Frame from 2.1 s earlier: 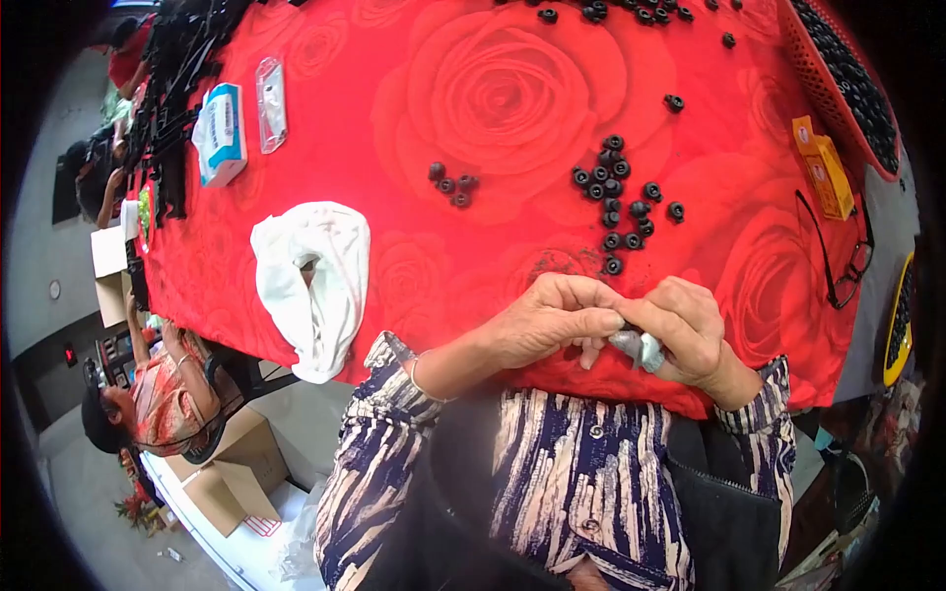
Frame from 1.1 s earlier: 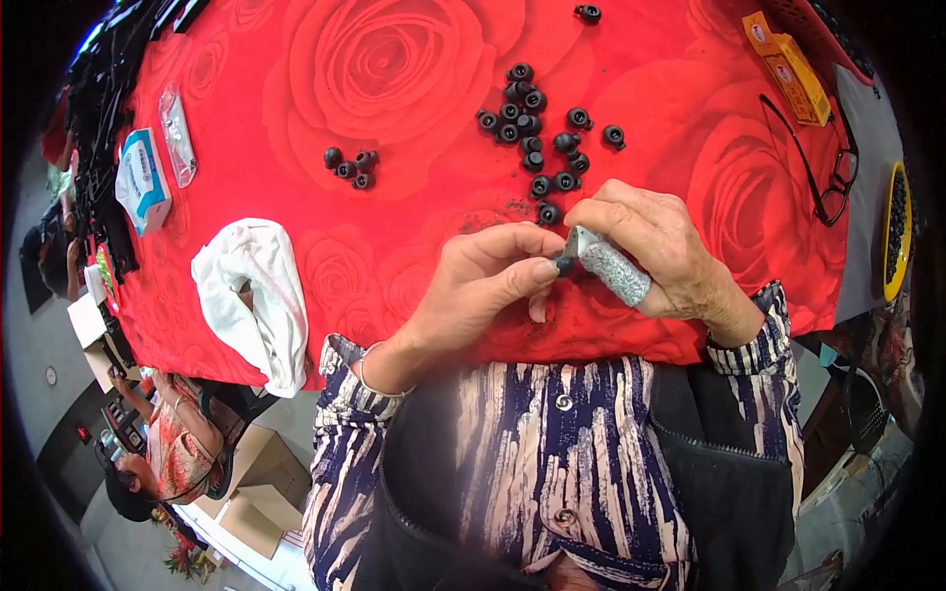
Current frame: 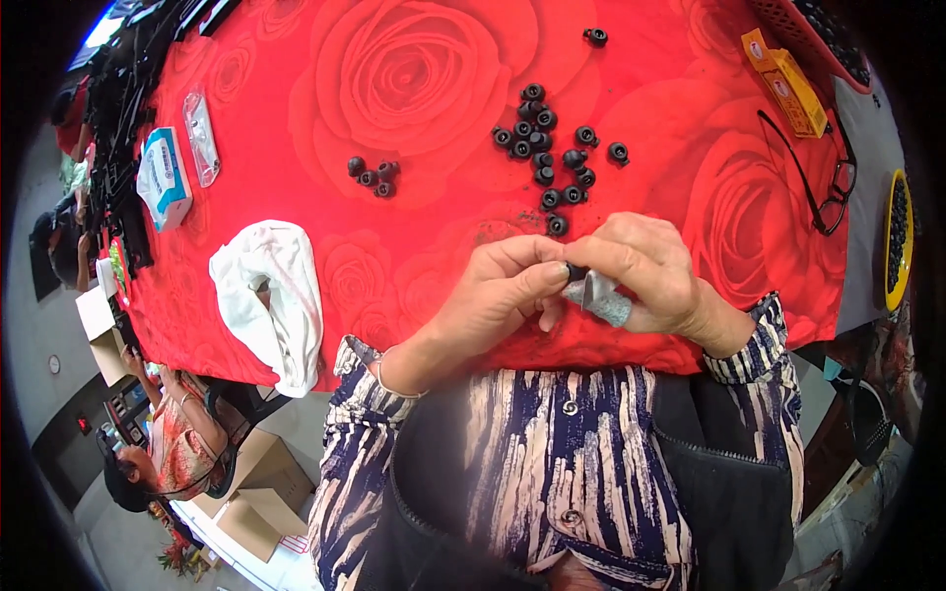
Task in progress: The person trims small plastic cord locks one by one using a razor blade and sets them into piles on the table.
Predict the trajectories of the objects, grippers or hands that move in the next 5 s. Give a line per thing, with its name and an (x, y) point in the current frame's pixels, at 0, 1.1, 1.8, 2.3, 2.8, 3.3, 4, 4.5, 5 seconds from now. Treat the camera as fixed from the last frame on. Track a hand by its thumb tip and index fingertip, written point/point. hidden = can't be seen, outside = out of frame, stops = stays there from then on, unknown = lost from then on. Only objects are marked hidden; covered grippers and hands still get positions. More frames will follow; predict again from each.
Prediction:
razor blade with taped handle: (594, 288) (560, 239) (580, 310) (607, 302) (613, 326) (616, 281) (577, 250) (578, 256) (570, 284)
black plastic cord lock: (576, 272) (370, 168) (368, 136) stops
black plastic cord lock: (556, 226) (558, 216) (560, 286) (568, 276) (571, 284) (568, 276) (562, 269) (565, 275) (558, 270)
left hand: (554, 265)/(575, 262) (376, 176)/(362, 169) (545, 284)/(553, 272) (549, 274)/(567, 269) (559, 282)/(576, 277) (558, 281)/(572, 270) (547, 268)/(566, 260) (548, 270)/(570, 262) (530, 259)/(559, 255)
right hand: (580, 288)/(567, 245) (570, 237)/(563, 210) (566, 297)/(549, 261) (565, 291)/(567, 254) (580, 301)/(565, 257) (589, 303)/(585, 254) (590, 269)/(576, 223) (594, 277)/(582, 235) (583, 302)/(574, 268)

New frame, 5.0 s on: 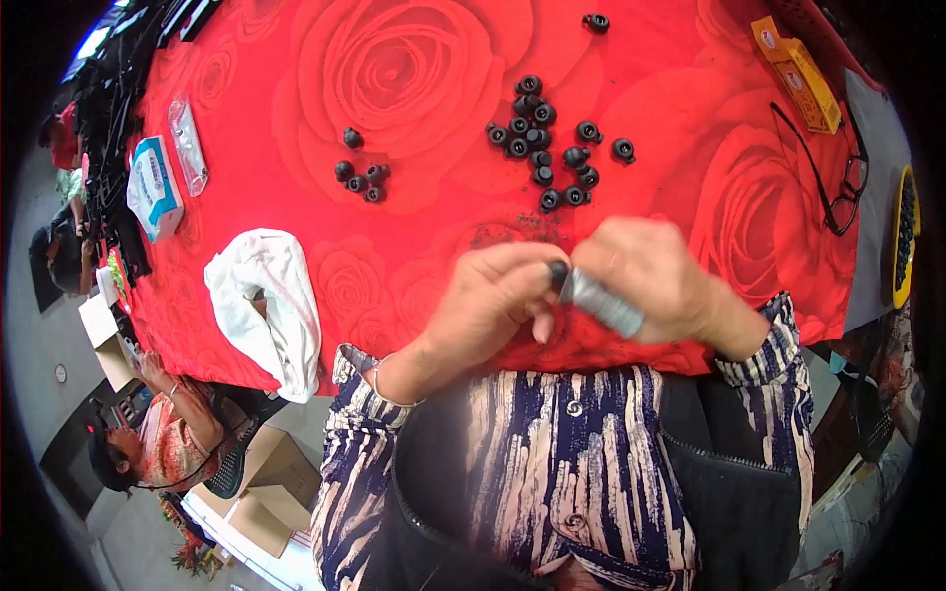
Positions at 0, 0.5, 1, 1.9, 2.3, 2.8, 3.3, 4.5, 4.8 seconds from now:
razor blade with taped handle: (571, 285) (590, 301) (616, 339) (580, 250) (582, 257) (601, 262) (611, 319) (601, 235) (601, 235)
black plastic cord lock: (557, 273) (573, 284) (569, 286) (567, 274) (568, 279) (546, 252) (567, 280) (366, 156) (366, 156)
left hand: (528, 261)/(559, 256) (552, 268)/(569, 273) (556, 272)/(580, 273) (547, 266)/(569, 259) (551, 270)/(573, 265) (524, 248)/(546, 244) (560, 264)/(581, 269) (548, 204)/(550, 183) (536, 200)/(537, 181)
right hand: (585, 303)/(574, 270) (576, 297)/(566, 251) (609, 301)/(581, 266) (591, 268)/(585, 232) (590, 280)/(585, 241) (595, 289)/(596, 248) (588, 294)/(579, 262) (589, 223)/(597, 207) (589, 227)/(595, 208)

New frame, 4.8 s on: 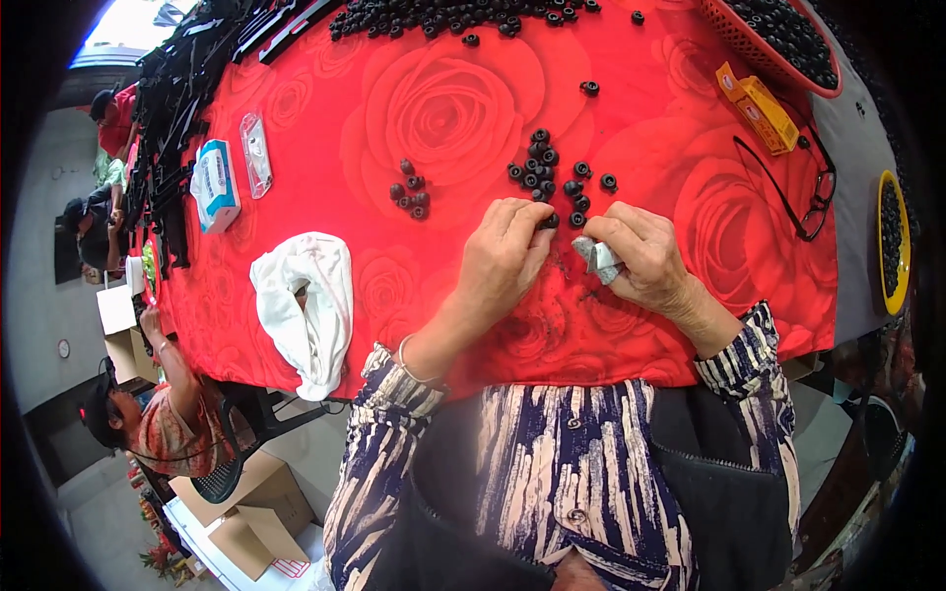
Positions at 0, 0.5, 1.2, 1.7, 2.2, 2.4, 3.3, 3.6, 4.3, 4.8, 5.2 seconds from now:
razor blade with taped handle: (599, 257) (615, 272) (615, 297) (616, 336) (618, 288) (602, 253) (585, 265) (583, 268) (596, 316) (610, 280) (578, 244)
black plastic cord lock: (548, 220) (568, 250) (579, 288) (577, 286) (573, 275) (568, 276) (572, 277) (571, 279) (576, 287) (537, 246) (417, 190)
black plastic cord lock: (576, 220) (576, 220) (576, 220) (576, 220) (576, 220) (576, 220) (576, 220) (576, 220) (576, 220) (576, 220) (588, 201)
left hand: (547, 232)/(548, 214) (552, 250)/(564, 245) (564, 284)/(579, 288) (568, 286)/(586, 285) (563, 282)/(580, 278) (560, 278)/(576, 275) (558, 281)/(575, 272) (557, 279)/(574, 272) (563, 280)/(579, 287) (523, 249)/(531, 242) (422, 196)/(412, 193)
right hand: (589, 252)/(593, 233) (582, 271)/(589, 239) (580, 308)/(577, 276) (596, 306)/(588, 274) (590, 302)/(593, 258) (596, 287)/(591, 235) (593, 287)/(583, 249) (593, 283)/(583, 249) (581, 304)/(575, 266) (587, 267)/(594, 245) (589, 241)/(580, 215)

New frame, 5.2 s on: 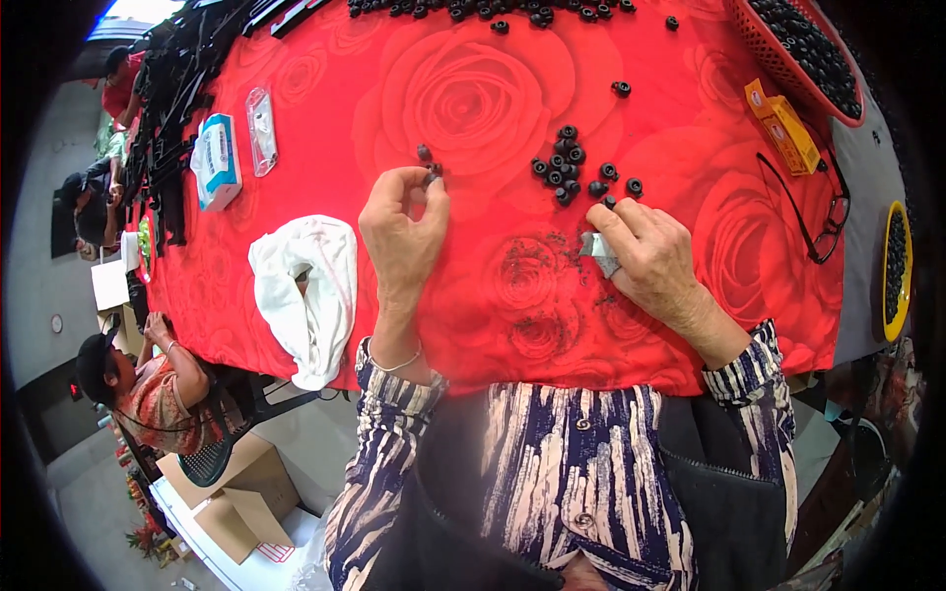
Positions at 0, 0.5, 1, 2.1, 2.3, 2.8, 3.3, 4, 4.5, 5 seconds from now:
razor blade with taped handle: (594, 245) (626, 270) (616, 289) (626, 319) (635, 311) (630, 338) (631, 342) (627, 272) (604, 254) (598, 260)
black plastic cord lock: (609, 202) (606, 259) (590, 270) (596, 297) (597, 292) (594, 282) (594, 284) (583, 268) stops
left hand: (434, 184)/(425, 180) (548, 239)/(560, 232) (573, 267)/(593, 260) (581, 287)/(596, 289) (582, 286)/(598, 288) (580, 285)/(595, 278) (585, 291)/(596, 284) (568, 267)/(585, 265) stops
right hand: (604, 243)/(598, 216) (597, 272)/(608, 248) (592, 290)/(594, 255) (600, 310)/(595, 273) (601, 309)/(595, 271) (607, 306)/(608, 273) (613, 309)/(609, 274) (608, 296)/(612, 249) (603, 278)/(604, 236) (607, 279)/(600, 237)

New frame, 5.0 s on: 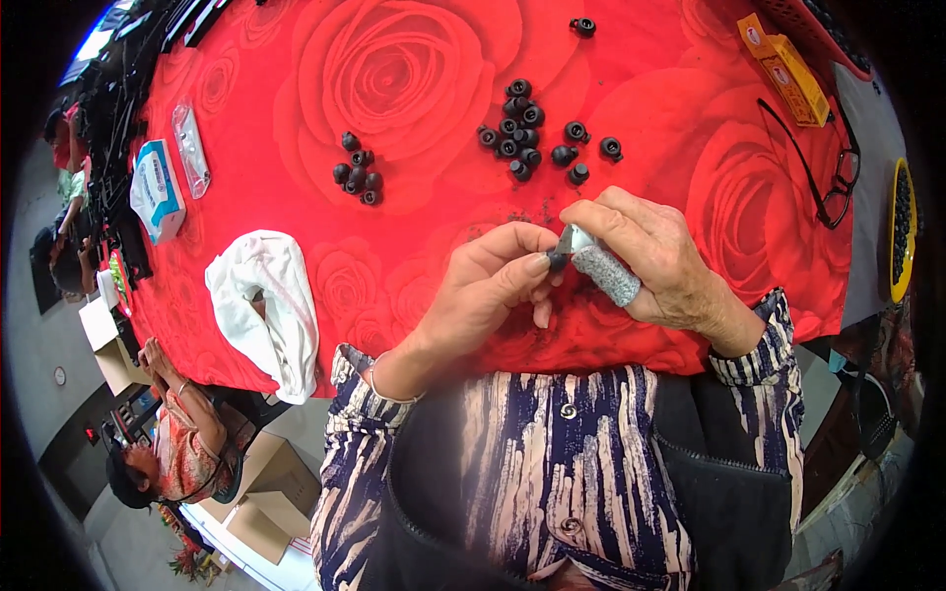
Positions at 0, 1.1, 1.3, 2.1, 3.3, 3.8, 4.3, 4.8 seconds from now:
razor blade with taped handle: (572, 239) (579, 235) (571, 243) (572, 247) (593, 311) (604, 279) (582, 261) (571, 241)
black plastic cord lock: (556, 260) (556, 258) (559, 262) (558, 266) (565, 266) (527, 230) (346, 169) hidden
left hand: (535, 256)/(559, 247) (533, 252)/(555, 252) (538, 253)/(559, 253) (540, 259)/(560, 256) (541, 256)/(572, 264) (511, 231)/(515, 223) (362, 155)/(341, 144) (396, 134)/(376, 127)
right hand: (585, 260)/(572, 214) (584, 259)/(575, 207) (581, 262)/(575, 216) (581, 270)/(574, 231) (581, 291)/(571, 251) (571, 263)/(586, 243) (565, 250)/(575, 237) (564, 240)/(562, 227)

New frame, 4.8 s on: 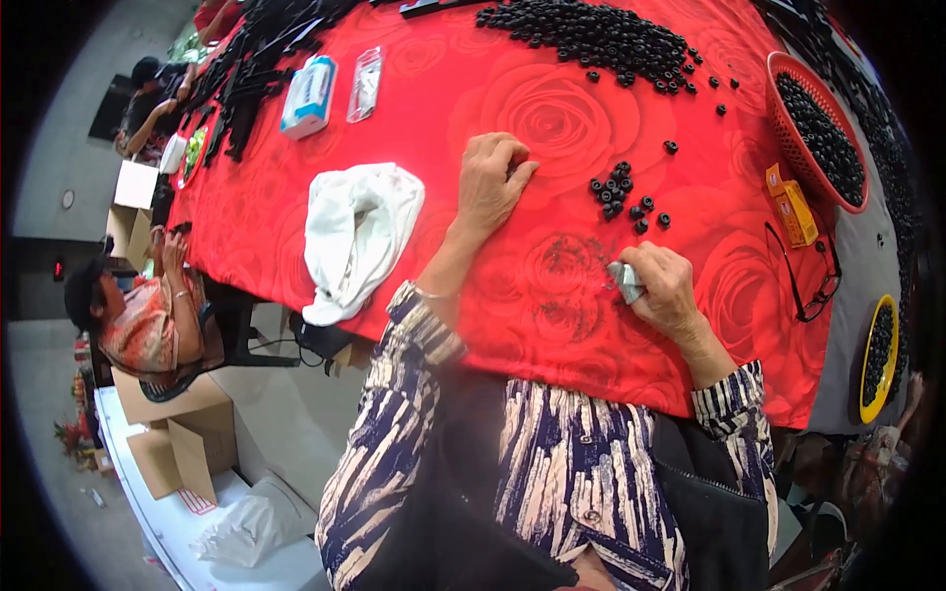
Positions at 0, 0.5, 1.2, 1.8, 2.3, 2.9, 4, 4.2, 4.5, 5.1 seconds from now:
razor blade with taped handle: (625, 276) (633, 254) (649, 239) (655, 242) (673, 226) (658, 230) (672, 229) (669, 230) (668, 251) (624, 266)
black plastic cord lock: hidden hidden hidden hidden hidden hidden (580, 238) (580, 227) (584, 206) (611, 247)
left hand: (531, 167)/(521, 155) (492, 217)/(487, 208) (425, 274)/(425, 268) (395, 311)/(392, 306) (510, 231)/(506, 205) (629, 200)/(622, 173) (575, 244)/(580, 226) (580, 233)/(583, 215) (571, 198)/(588, 200) (594, 226)/(611, 239)
right hand: (619, 276)/(624, 263) (626, 253)/(631, 244) (640, 234)/(646, 225) (646, 237)/(651, 228) (662, 218)/(670, 215) (651, 224)/(657, 217) (666, 229)/(668, 217) (663, 232)/(668, 220) (652, 244)/(662, 232) (607, 266)/(618, 231)

